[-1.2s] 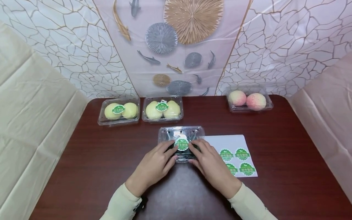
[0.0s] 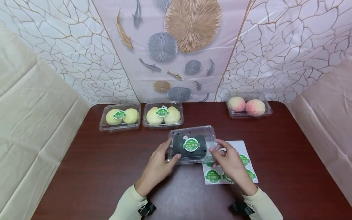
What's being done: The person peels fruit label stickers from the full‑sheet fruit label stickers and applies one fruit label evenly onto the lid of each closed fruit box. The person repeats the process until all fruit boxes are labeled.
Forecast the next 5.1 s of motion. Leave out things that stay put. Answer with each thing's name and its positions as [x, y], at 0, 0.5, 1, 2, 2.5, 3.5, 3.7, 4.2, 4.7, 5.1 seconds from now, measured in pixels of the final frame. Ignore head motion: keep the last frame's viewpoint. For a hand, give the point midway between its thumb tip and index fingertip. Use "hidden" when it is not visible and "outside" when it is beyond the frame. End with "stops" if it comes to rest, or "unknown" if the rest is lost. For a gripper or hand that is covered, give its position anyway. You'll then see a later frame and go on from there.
clear box of dark fruit: [192, 145] [206, 140] [210, 127] [204, 116] [204, 116] [204, 111] stops
clear box of small yellow fruit: [121, 117] [121, 117] [121, 117] [121, 117] [121, 117] [128, 111] stops
white sheet of green labels: [229, 162] [229, 162] [229, 162] [229, 162] [229, 162] [229, 162] [229, 162] [229, 162] [231, 164] [239, 170]
round green fruit label: hidden [210, 162] [210, 162] [210, 162] [210, 162] [210, 162] [210, 162] [210, 162] [210, 162] [222, 171]
left hand: [179, 145] [194, 144] [200, 138] [201, 132] [155, 117] unknown
right hand: [215, 144] [229, 138] [234, 126] [224, 119] [220, 116] [215, 113] [215, 111] [229, 109] [268, 101] [263, 108]

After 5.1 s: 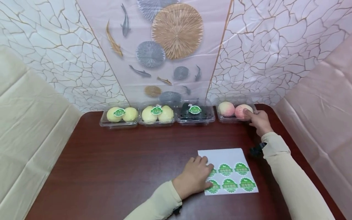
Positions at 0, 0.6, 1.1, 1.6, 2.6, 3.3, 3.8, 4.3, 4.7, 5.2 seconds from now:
clear box of pink peaches: [237, 110] [240, 125] [237, 139] [219, 139] [188, 146] [177, 150] [173, 150] stops
white sheet of green labels: [226, 170] [243, 178] [242, 179] [242, 179] [242, 179] [242, 179] [242, 179] [241, 180] [236, 178] [230, 171]
round green fruit label: [212, 172] [225, 178] [224, 179] [224, 179] [224, 179] [224, 179] [224, 179] [224, 179] [220, 179] [210, 170]
left hand: [214, 175] [226, 163] [217, 146] [204, 144] [171, 152] [161, 156] [156, 158] [153, 156] [150, 153] [193, 168]
right hand: [249, 110] [258, 125] [253, 140] [242, 139] [211, 147] [201, 154] [203, 155] [256, 175] [253, 176] [247, 164]

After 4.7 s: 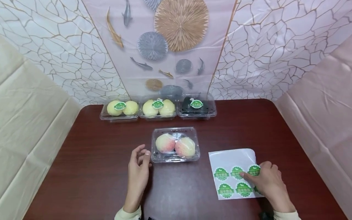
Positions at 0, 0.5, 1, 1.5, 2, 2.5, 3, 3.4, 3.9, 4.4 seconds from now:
white sheet of green labels: [237, 173] [232, 166] [219, 165] [208, 160] [201, 169] [204, 165] [206, 165] [207, 163] [227, 165] [228, 170]
round green fruit label: [221, 174] [212, 165] [200, 167] [193, 162] [191, 160] [196, 161] [195, 159] [194, 158] [185, 155] [185, 154]
left hand: [151, 148] [195, 163] [200, 163] [193, 158] [190, 153] [199, 162] [199, 166] [194, 164] [181, 156] [182, 158]
right hand: [254, 171] [249, 160] [242, 160] [208, 160] [204, 160] [201, 161] [202, 163] [207, 165] [229, 163] [206, 167]

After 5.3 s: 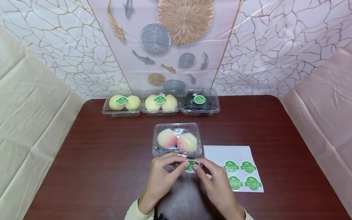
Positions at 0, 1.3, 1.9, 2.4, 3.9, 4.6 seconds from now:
round green fruit label: [191, 166] [178, 136] [178, 138] stops
left hand: [192, 160] [176, 135] [176, 136] stops
right hand: [195, 163] [187, 135] stops

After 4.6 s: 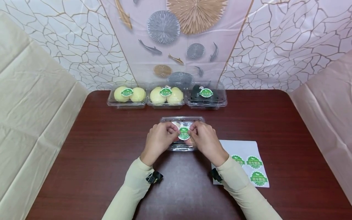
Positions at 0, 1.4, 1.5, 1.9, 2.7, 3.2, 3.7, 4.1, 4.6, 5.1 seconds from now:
clear box of pink peaches: [183, 134] [182, 134] [183, 134] [182, 134] [183, 134] [184, 134] [184, 135] [190, 129] [206, 127] [219, 126]
round green fruit label: [184, 133] [184, 135] [184, 135] [185, 135] [185, 135] [185, 135] [184, 135] [191, 129] [207, 126] [220, 125]
left hand: [182, 132] [184, 143] [183, 145] [181, 141] [186, 136] [183, 144] [169, 132] [175, 128] [191, 127] [202, 127]
right hand: [193, 131] [192, 144] [193, 144] [192, 145] [192, 144] [196, 140] [207, 134] [212, 130] [231, 126] [243, 125]

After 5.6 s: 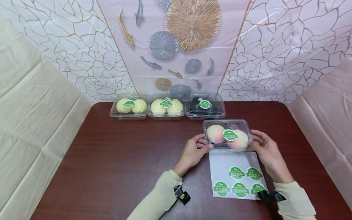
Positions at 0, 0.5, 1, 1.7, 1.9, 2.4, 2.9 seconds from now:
clear box of pink peaches: [228, 135] [237, 135] [249, 135] [252, 125] [249, 120] [245, 111] [243, 107]
white sheet of green labels: [237, 174] [237, 174] [237, 174] [239, 175] [239, 175] [237, 177] [233, 180]
round green fruit label: [230, 135] [238, 134] [252, 135] [256, 124] [253, 120] [248, 108] [247, 105]
left hand: [212, 140] [218, 140] [233, 142] [232, 154] [227, 164] [222, 178] [218, 181]
right hand: [253, 135] [262, 134] [274, 134] [260, 128] [258, 123] [252, 113] [251, 107]

